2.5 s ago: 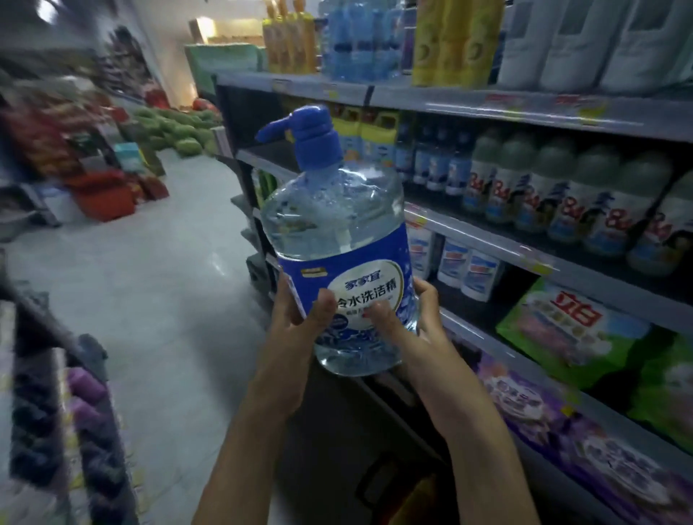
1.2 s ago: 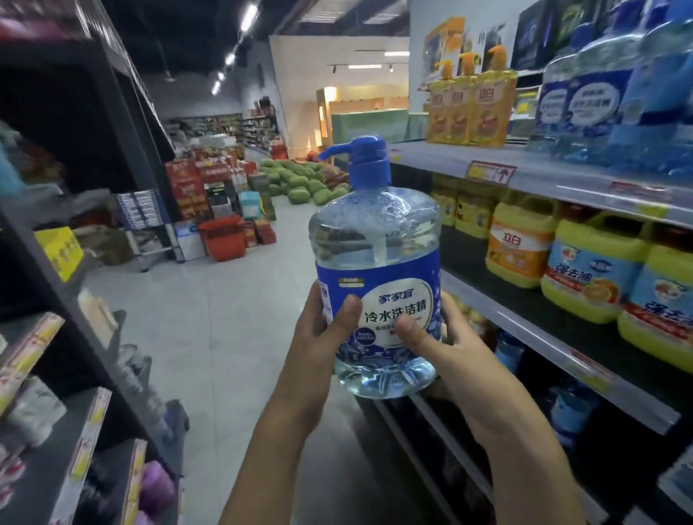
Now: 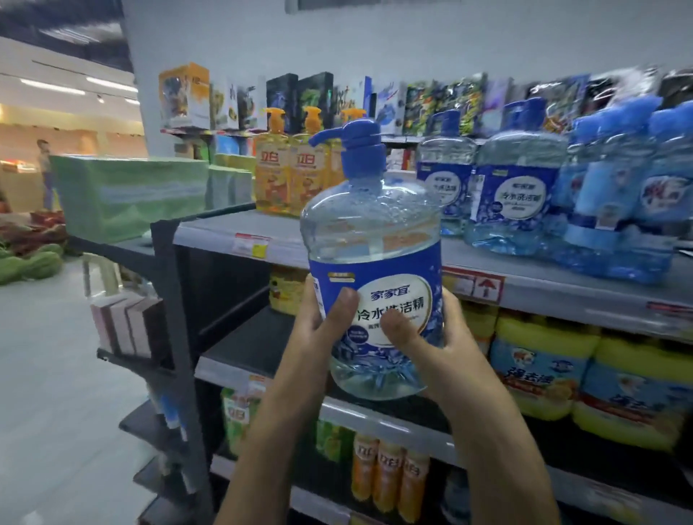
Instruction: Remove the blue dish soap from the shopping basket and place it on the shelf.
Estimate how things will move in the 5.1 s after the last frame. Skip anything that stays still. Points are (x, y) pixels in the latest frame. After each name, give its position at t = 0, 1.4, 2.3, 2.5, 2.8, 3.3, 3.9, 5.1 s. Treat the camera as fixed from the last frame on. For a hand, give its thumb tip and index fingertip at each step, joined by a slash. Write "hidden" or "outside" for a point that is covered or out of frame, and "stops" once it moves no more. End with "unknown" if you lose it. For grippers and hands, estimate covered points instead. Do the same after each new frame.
clear dish soap pump bottle with blue label: (376, 278) (411, 181) (437, 181) (438, 182) (438, 182) (404, 184) hidden hidden
left hand: (372, 293)/(353, 260) (396, 226)/(403, 180) (425, 223)/(427, 183) (419, 226)/(429, 183) (422, 226)/(427, 190) (396, 221)/(398, 210) (489, 498)/(503, 481) unknown
right hand: (386, 315)/(406, 270) (405, 220)/(451, 195) (475, 235)/(550, 200) (479, 232)/(552, 199) (480, 232)/(558, 197) (445, 226)/(465, 214) outside unknown

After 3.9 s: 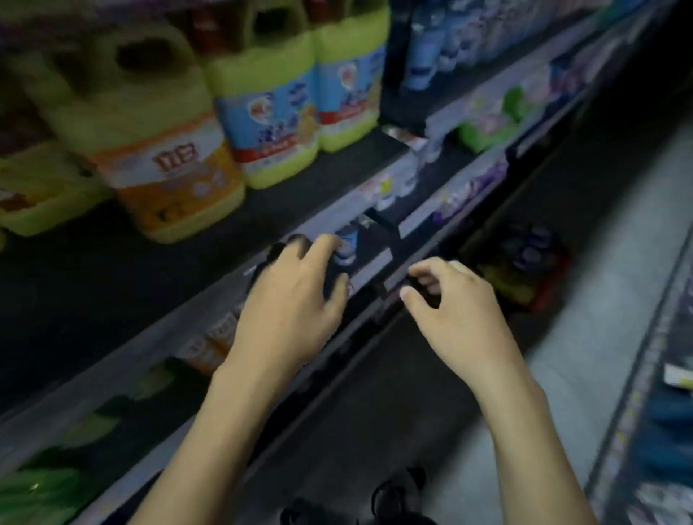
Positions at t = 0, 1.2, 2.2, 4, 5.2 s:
clear dish soap pump bottle with blue label: (527, 258) (527, 258) (527, 258) (540, 233) outside
left hand: (344, 271)/(339, 246) outside (683, 176)/(667, 177) (524, 233)/(530, 238) outside
right hand: (404, 284)/(405, 272) outside outside (550, 248)/(536, 247) outside

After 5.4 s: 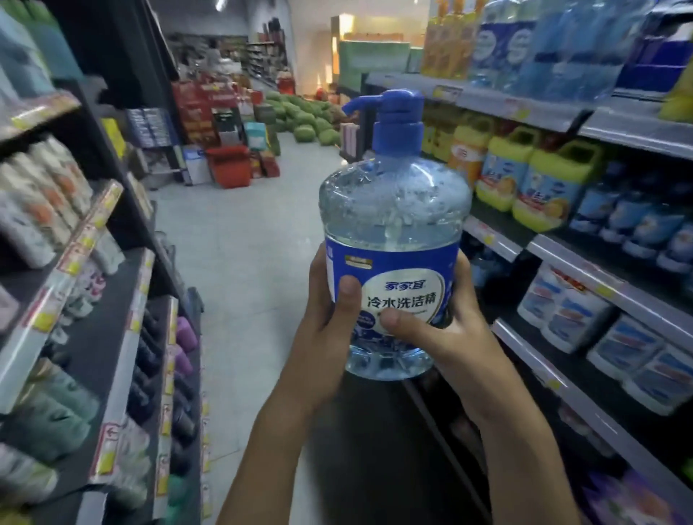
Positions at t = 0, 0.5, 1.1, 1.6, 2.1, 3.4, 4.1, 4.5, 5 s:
clear dish soap pump bottle with blue label: (392, 262) (308, 203) (327, 132) (314, 96) (360, 82) (465, 28) (477, 36) (480, 39) (464, 33)
left hand: (351, 279)/(351, 238) (280, 199)/(286, 191) (313, 130)/(313, 126) (302, 96)/(309, 90) (351, 90)/(357, 77) (460, 39)/(479, 13) (468, 74)/(478, 31) (470, 73)/(484, 53) (446, 68)/(458, 60)
right hand: (382, 324)/(421, 238) (303, 231)/(327, 184) (323, 144)/(339, 122) (308, 109)/(325, 89) (349, 92)/(375, 77) (455, 38)/(486, 22) (461, 66)/(507, 34) (466, 63)/(508, 28) (463, 72)/(483, 56)

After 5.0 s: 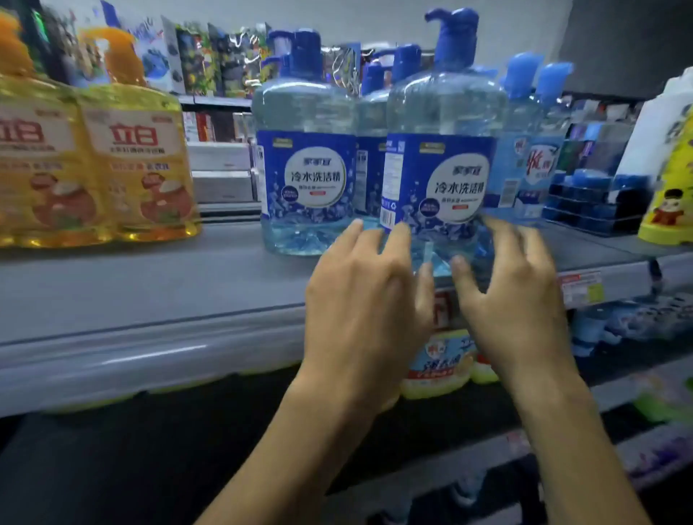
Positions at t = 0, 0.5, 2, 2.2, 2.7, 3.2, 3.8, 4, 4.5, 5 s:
left hand: (429, 262)/(402, 228) outside/(353, 497) outside outside outside outside outside outside unknown
right hand: (453, 254)/(484, 214) (410, 523)/(406, 522) outside outside outside outside outside outside unknown

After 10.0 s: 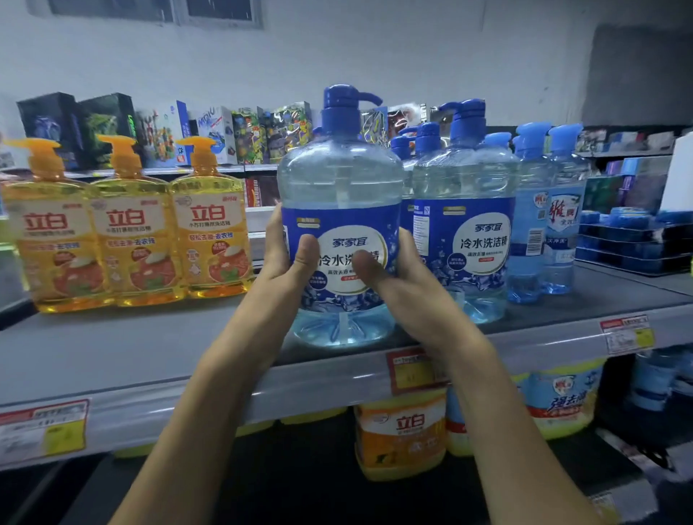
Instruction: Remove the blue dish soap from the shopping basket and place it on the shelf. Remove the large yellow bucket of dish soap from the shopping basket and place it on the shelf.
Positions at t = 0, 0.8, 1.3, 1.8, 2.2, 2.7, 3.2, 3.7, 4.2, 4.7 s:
clear dish soap pump bottle with blue label: (342, 236) (360, 235) (362, 235) (341, 260) hidden hidden hidden hidden hidden hidden
left hand: (314, 233)/(301, 197) (376, 306)/(335, 271) (387, 304)/(334, 273) (270, 404)/(259, 360) outside outside unknown
right hand: (341, 246)/(361, 225) (433, 298)/(512, 213) (429, 295)/(521, 211) (394, 384)/(415, 344) outside outside unknown

